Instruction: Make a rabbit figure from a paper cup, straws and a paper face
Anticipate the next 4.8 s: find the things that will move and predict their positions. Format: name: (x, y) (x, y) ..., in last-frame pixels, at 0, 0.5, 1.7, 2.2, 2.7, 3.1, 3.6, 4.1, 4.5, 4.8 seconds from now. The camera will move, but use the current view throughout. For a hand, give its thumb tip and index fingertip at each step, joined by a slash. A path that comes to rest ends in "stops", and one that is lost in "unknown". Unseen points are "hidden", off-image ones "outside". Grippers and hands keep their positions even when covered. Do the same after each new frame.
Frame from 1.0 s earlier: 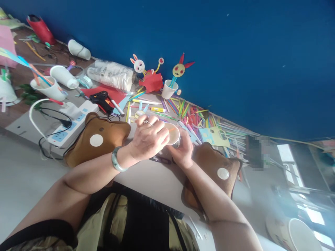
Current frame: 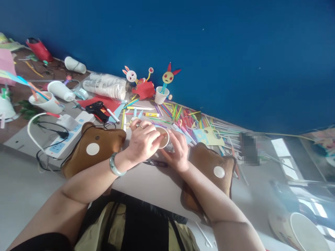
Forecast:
white paper cup: (163, 138) (163, 141) (164, 143) (164, 143) (165, 144) (164, 145) (165, 140) (168, 135) stops
left hand: (162, 133)/(157, 140) (160, 135)/(158, 142) (159, 139)/(160, 142) (159, 138)/(160, 141) (159, 140)/(161, 142) (159, 140)/(160, 143) (163, 137)/(164, 138) (162, 134)/(163, 136) (162, 134)/(165, 132) (161, 135)/(166, 133)
right hand: (159, 145)/(167, 130) (160, 146)/(167, 135) (161, 148)/(166, 141) (161, 148)/(164, 141) (163, 148)/(169, 141) (163, 149)/(167, 142) (163, 145)/(165, 139) (167, 141)/(172, 137) (166, 142)/(175, 132) (166, 141)/(175, 134)

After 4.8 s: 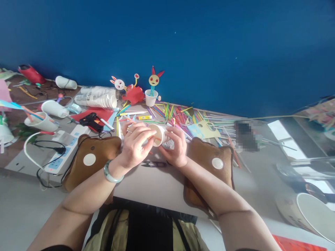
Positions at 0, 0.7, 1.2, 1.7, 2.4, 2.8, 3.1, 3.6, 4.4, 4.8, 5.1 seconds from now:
white paper cup: (158, 135) (158, 133) (153, 128) (154, 126) (157, 124) (157, 124) (157, 123) (156, 121) (157, 122) stops
black thread snips: (154, 165) (154, 165) (154, 165) (150, 165) (160, 137) (158, 135) (159, 134) (160, 134) (160, 135) (160, 134) (179, 132)
orange straw with white tip: hidden (139, 122) (146, 110) (145, 107) (139, 109) (137, 121) hidden hidden hidden (134, 123) (135, 118)
left hand: (152, 136)/(156, 133) (157, 134)/(154, 137) (148, 125)/(143, 126) (146, 123)/(145, 123) (149, 128)/(146, 129) (150, 129)/(147, 131) (150, 131)/(148, 133) (151, 131)/(150, 133) (153, 132)/(151, 134) (153, 131)/(151, 134) (152, 129)/(147, 133)
right hand: (159, 142)/(165, 133) (159, 141)/(155, 134) (166, 144)/(166, 138) (159, 167)/(156, 163) (160, 141)/(160, 140) (160, 139)/(161, 138) (162, 139)/(163, 138) (162, 139)/(164, 140) (162, 139)/(164, 142) (163, 138)/(164, 143) (178, 137)/(175, 138)

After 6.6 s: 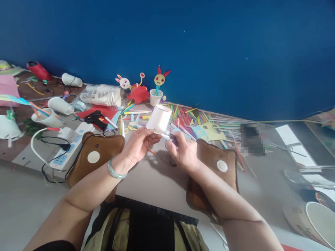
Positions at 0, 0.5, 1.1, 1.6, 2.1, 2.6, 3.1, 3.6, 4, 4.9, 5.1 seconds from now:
left hand: (155, 129)/(155, 129) (155, 129)/(155, 127) (156, 129)/(156, 127) (157, 130)/(155, 130) (157, 129)/(156, 130) (156, 127)/(153, 134) stops

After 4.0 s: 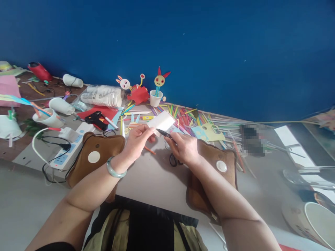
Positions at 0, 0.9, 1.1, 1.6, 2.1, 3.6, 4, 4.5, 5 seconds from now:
white paper cup: (161, 123) (161, 123) (161, 123) (163, 126) (163, 126) (163, 128) (164, 134) (158, 139) (160, 138)
black thread snips: (165, 134) (166, 134) (166, 133) (164, 133) (164, 134) (172, 141) (174, 141) (174, 139) (177, 134)
orange straw with white tip: (137, 125) (137, 124) (137, 125) (138, 122) (138, 122) (140, 125) (156, 122) (152, 124) (148, 128)
left hand: (155, 127)/(153, 136) (155, 126)/(152, 135) (157, 127)/(154, 134) (155, 125)/(154, 136) (155, 127)/(154, 136) (157, 137)/(155, 142) (161, 138)/(156, 143) (155, 130)/(156, 123) (157, 131)/(149, 132)
right hand: (166, 137)/(172, 141) (166, 137)/(173, 141) (166, 137)/(173, 139) (166, 137)/(171, 140) (166, 138)/(171, 141) (159, 142)/(172, 140) (162, 140)/(170, 139) (159, 149)/(170, 141) (160, 151)/(175, 141)

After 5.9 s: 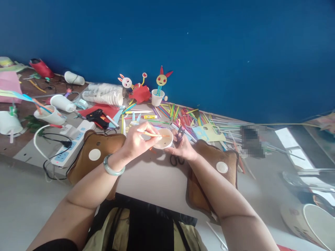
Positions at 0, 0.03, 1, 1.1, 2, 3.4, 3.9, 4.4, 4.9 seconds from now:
black thread snips: (181, 133) (181, 133) (180, 133) (179, 133) (176, 136) (178, 140) (182, 139) stops
left hand: (160, 136)/(154, 137) (160, 136)/(154, 137) (160, 133)/(159, 136) (159, 132)/(156, 137) (155, 130)/(159, 129) (158, 139)/(151, 136) (160, 137)/(153, 136) (161, 137)/(154, 135) (161, 141)/(152, 140)
right hand: (164, 153)/(177, 140) (164, 153)/(177, 140) (165, 150)/(168, 139) (163, 152)/(169, 141) (161, 148)/(175, 141) (160, 151)/(176, 143) (163, 152)/(174, 143) (162, 151)/(174, 141) (162, 150)/(177, 143)

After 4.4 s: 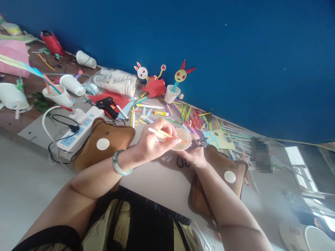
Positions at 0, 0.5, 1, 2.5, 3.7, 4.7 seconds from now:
white paper cup: (182, 139) (181, 139) (181, 137) (179, 142) (177, 140) (171, 143)
black thread snips: (198, 143) (198, 145) (199, 145) (199, 145) (194, 144) (192, 140)
orange straw with white tip: (162, 135) (163, 137) (163, 138) (151, 148) (145, 151) (147, 162)
left hand: (180, 138)/(172, 135) (179, 142)/(170, 140) (178, 141)/(170, 138) (178, 147)/(173, 140) (172, 144)/(173, 140) (171, 140)/(173, 142)

